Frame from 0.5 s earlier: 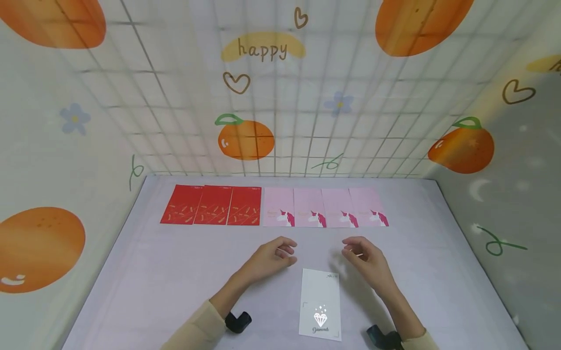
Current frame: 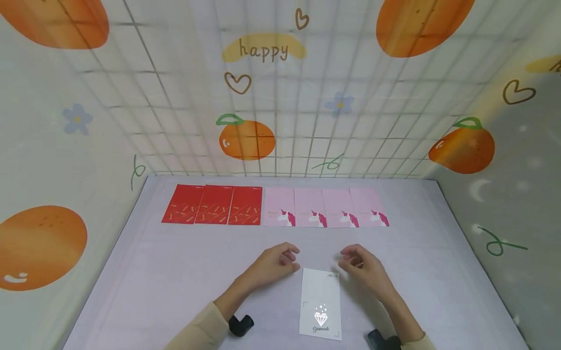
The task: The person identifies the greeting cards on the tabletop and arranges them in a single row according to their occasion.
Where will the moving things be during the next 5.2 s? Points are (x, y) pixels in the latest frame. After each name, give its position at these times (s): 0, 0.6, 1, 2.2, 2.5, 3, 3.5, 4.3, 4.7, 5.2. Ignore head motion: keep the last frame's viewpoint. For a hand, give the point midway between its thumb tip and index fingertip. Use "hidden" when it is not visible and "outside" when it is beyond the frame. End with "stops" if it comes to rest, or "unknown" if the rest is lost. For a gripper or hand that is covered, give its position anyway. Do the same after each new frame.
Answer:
white greeting card with diamond design: (321, 303) (321, 303) (320, 304) (321, 303) (320, 300) (320, 291) (324, 267) (319, 257) (311, 244) (308, 240)
left hand: (297, 260) (301, 273) (301, 278) (303, 282) (301, 281) (302, 274) (303, 279) (300, 271) (294, 261) (293, 258)
right hand: (338, 259) (334, 276) (334, 279) (330, 276) (328, 271) (328, 263) (335, 242) (331, 241) (325, 246) (324, 249)

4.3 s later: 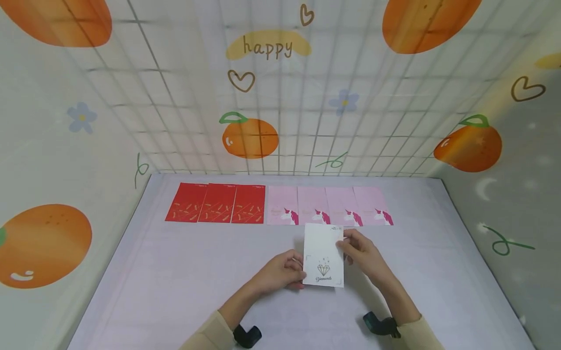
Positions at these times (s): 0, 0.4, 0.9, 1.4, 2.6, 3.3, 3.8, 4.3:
white greeting card with diamond design: (323, 256) (315, 243) (312, 239) (317, 237) (371, 222) (397, 206) (410, 202) (405, 206)
left hand: (304, 270) (298, 260) (296, 257) (302, 254) (354, 236) (363, 235) (360, 235) (347, 237)
right hand: (335, 240) (329, 245) (327, 248) (332, 246) (385, 231) (414, 215) (424, 210) (420, 212)

